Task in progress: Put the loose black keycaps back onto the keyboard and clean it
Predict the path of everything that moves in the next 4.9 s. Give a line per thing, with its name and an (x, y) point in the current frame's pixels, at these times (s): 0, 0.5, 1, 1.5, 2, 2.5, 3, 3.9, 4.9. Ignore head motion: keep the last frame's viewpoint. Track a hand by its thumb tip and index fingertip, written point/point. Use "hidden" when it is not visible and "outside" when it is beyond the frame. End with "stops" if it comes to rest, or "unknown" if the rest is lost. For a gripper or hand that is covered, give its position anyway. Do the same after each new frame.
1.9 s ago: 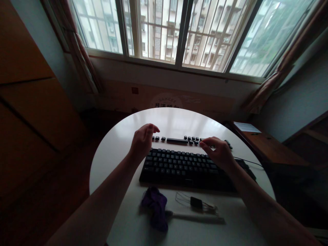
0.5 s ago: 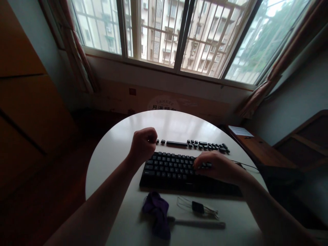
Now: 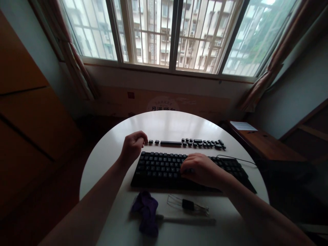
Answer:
small black keycap: (183, 140) (183, 140) (183, 140) (183, 140) (183, 140) (183, 140) (182, 140) (186, 174) (185, 175)
left hand: (142, 142)/(147, 143) (145, 135)/(145, 150) (144, 134)/(143, 147) (143, 131)/(148, 147) (140, 132)/(140, 146) (139, 135)/(132, 144) (139, 135)/(132, 144) (139, 132)/(139, 125) (137, 137)/(143, 131)
right hand: (183, 176)/(182, 176) (184, 178)/(183, 180) (184, 178)/(183, 181) (182, 175)/(186, 179) (193, 146)/(192, 145) (186, 137)/(186, 137) (183, 141)/(184, 140) (187, 177)/(185, 175) (195, 178)/(186, 179)

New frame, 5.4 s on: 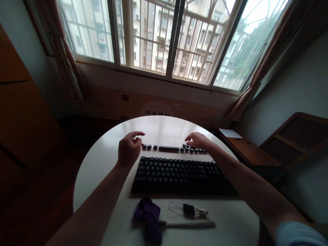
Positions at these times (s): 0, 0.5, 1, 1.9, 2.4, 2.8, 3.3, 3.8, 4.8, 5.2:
small black keycap: (184, 146) (185, 144) (194, 182) (192, 182) hidden hidden hidden hidden hidden hidden
small black keycap: (188, 146) (188, 146) (188, 146) (188, 146) (188, 146) (188, 146) (188, 146) (187, 145) (196, 178) (195, 180)
left hand: (138, 139)/(144, 136) (141, 140)/(148, 138) (148, 142)/(153, 142) (156, 149)/(161, 150) (186, 177)/(190, 165) (193, 182)/(192, 161) (193, 178)/(193, 162) stops
right hand: (188, 143)/(186, 141) (187, 144)/(184, 144) (197, 185)/(192, 181) (197, 190)/(191, 186) (207, 156)/(197, 154) (192, 138)/(190, 138) (188, 144)/(187, 143) (188, 144)/(186, 144) (198, 181)/(194, 179) (197, 182)/(194, 182)

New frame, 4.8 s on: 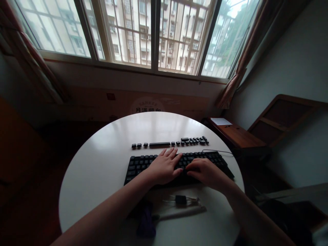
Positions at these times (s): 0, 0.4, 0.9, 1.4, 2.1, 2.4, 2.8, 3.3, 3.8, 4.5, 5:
wide black shift keycap: (185, 139) (185, 139) (185, 139) (185, 139) (185, 139) (183, 140) (185, 135) (200, 168) (195, 171) (193, 171) (190, 171)
left hand: (183, 170)/(182, 155) (183, 170)/(182, 154) (183, 170)/(182, 154) (188, 172)/(183, 157) (188, 168)/(183, 152) (188, 169)/(184, 152) (188, 168)/(185, 153) (187, 168)/(186, 153) (181, 165)/(187, 167) (179, 167)/(186, 171) (180, 169)/(191, 170)
right hand: (189, 173)/(185, 172) (188, 175)/(186, 174) (188, 174)/(189, 179) (197, 147)/(194, 147) (188, 138)/(185, 138) (187, 139)/(184, 139) (186, 137)/(185, 136) (202, 170)/(198, 168) (198, 174)/(193, 173) stops

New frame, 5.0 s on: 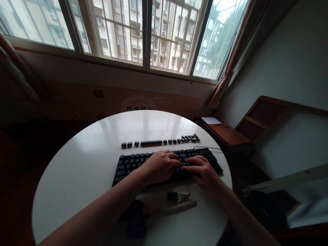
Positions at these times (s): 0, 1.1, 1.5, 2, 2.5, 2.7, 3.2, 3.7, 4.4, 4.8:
small black keycap: (183, 137) (183, 137) (183, 137) (183, 137) (183, 137) (183, 137) (183, 135) (182, 134) (185, 133) (198, 162)
left hand: (172, 166)/(182, 167) (183, 181)/(188, 168) stops
right hand: (190, 170)/(183, 168) (210, 156)/(203, 155) (189, 134)/(186, 134) (183, 136)/(182, 134) (182, 136)/(181, 136) (181, 130)/(180, 131) (183, 135)/(182, 134) (183, 136)/(182, 134) (185, 134)/(184, 134) (197, 164)/(197, 164)

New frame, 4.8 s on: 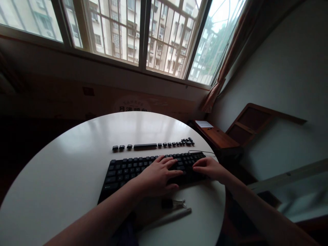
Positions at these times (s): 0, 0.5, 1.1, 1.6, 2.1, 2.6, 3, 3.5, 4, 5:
small black keycap: (182, 140) (182, 140) (182, 140) (182, 140) (182, 140) (181, 139) (177, 138) (177, 135) (205, 165) (205, 166)
right hand: (192, 170)/(192, 169) (192, 168)/(192, 170) (193, 169)/(200, 172) (190, 144)/(190, 144) (185, 139)/(184, 137) (182, 140)/(182, 138) (178, 137)/(177, 135) (178, 136)/(177, 136) (203, 169)/(199, 159) (203, 169)/(202, 167)

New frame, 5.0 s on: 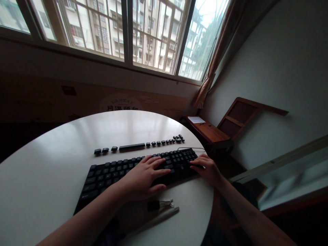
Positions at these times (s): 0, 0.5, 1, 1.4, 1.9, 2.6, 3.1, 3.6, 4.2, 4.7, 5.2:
small black keycap: (175, 137) (175, 137) (175, 137) (175, 137) (175, 137) (175, 137) (174, 137) (173, 136) (183, 144) (195, 163) (194, 164)
right hand: (192, 167)/(191, 165) (191, 168)/(190, 166) (192, 167)/(192, 168) (198, 164)/(193, 162) (195, 167)/(192, 168) (178, 135)/(176, 134) (175, 137)/(174, 137) (174, 136)/(173, 136) (185, 146)/(184, 143) (197, 165)/(194, 163) (195, 166)/(192, 165)

